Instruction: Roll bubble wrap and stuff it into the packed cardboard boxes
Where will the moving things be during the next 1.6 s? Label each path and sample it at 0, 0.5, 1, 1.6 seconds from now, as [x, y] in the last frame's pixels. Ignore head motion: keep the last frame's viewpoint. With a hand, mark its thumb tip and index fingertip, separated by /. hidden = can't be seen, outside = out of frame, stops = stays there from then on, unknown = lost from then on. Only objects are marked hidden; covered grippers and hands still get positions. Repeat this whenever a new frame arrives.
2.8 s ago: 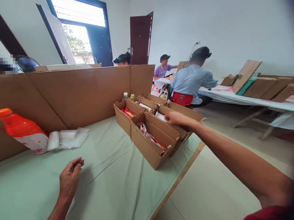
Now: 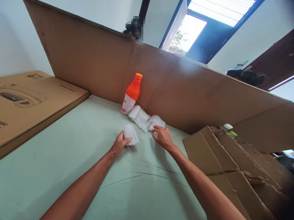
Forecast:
folded bubble wrap piece: [130, 134] [132, 134] [133, 134] [151, 118]
right hand: [154, 134]/[151, 133] [158, 127]/[158, 123] [157, 129]/[155, 127] [152, 118]/[154, 116]

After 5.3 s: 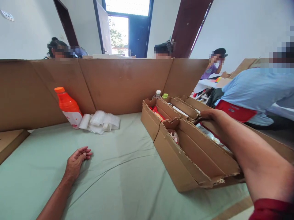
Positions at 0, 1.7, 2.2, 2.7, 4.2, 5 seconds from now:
cardboard box with red and pink snack packets: [193, 156] [193, 156] [193, 156] [193, 156] [193, 156] [177, 150]
folded bubble wrap piece: hidden [94, 180] [59, 164] [54, 157] hidden hidden
long bubble wrap strip: hidden hidden [128, 116] [82, 119] [83, 122] [83, 122]
left hand: [89, 152]/[88, 148] [97, 178]/[95, 165] [59, 162]/[63, 154] [48, 155]/[58, 151] [52, 156]/[63, 150] [51, 164]/[54, 160]

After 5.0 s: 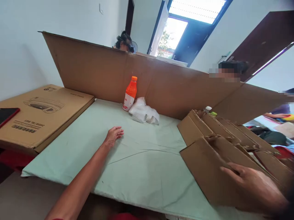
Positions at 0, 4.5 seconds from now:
cardboard box with red and pink snack packets: [218, 168] [123, 125]
left hand: [123, 129]/[121, 127] [107, 135]/[105, 137]
right hand: [219, 165]/[219, 170] [144, 118]/[142, 117]

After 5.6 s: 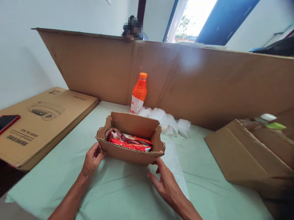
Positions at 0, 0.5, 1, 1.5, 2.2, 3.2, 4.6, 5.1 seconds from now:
long bubble wrap strip: [174, 164] [174, 164] [174, 164] [169, 185] [169, 215] [164, 219] outside [161, 130]
left hand: [105, 152]/[102, 152] [107, 152]/[107, 146] [99, 168]/[99, 158] outside/[156, 215] outside/[152, 198] outside/[153, 205] outside [109, 144]/[110, 130]
right hand: [151, 174]/[150, 158] [155, 173]/[155, 157] [184, 216]/[173, 196] [179, 215]/[175, 217] outside outside outside [169, 138]/[169, 140]

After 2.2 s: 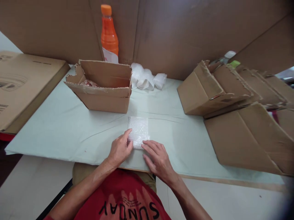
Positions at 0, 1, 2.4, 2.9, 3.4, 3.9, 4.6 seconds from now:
cardboard box with red and pink snack packets: [102, 87] [102, 87] [102, 87] [100, 83] [97, 79] [110, 89] [97, 105]
long bubble wrap strip: [139, 131] [135, 134] [124, 149] [125, 67] [107, 84] [109, 83] [92, 98]
left hand: [130, 141]/[131, 130] [129, 140]/[131, 132] [121, 147]/[122, 143] [80, 89]/[68, 66] [81, 93]/[68, 71] [87, 99]/[79, 89] [83, 138]/[75, 126]
right hand: [147, 153]/[141, 147] [142, 150]/[137, 144] [132, 150]/[131, 148] [128, 69]/[131, 74] [113, 80]/[115, 83] [131, 105]/[135, 94] [120, 106]/[123, 98]

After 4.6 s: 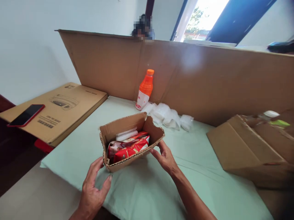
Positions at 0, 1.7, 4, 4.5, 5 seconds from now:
cardboard box with red and pink snack packets: [130, 142] [88, 87] stops
cardboard box with red and yellow snack packets: [243, 150] hidden hidden [164, 169] [161, 156]
left hand: [108, 174]/[105, 160] [91, 99]/[73, 89] [138, 199]/[144, 183] [121, 177]/[117, 157] [137, 165]/[133, 159]
right hand: [151, 148]/[151, 137] [116, 135]/[113, 127] unknown

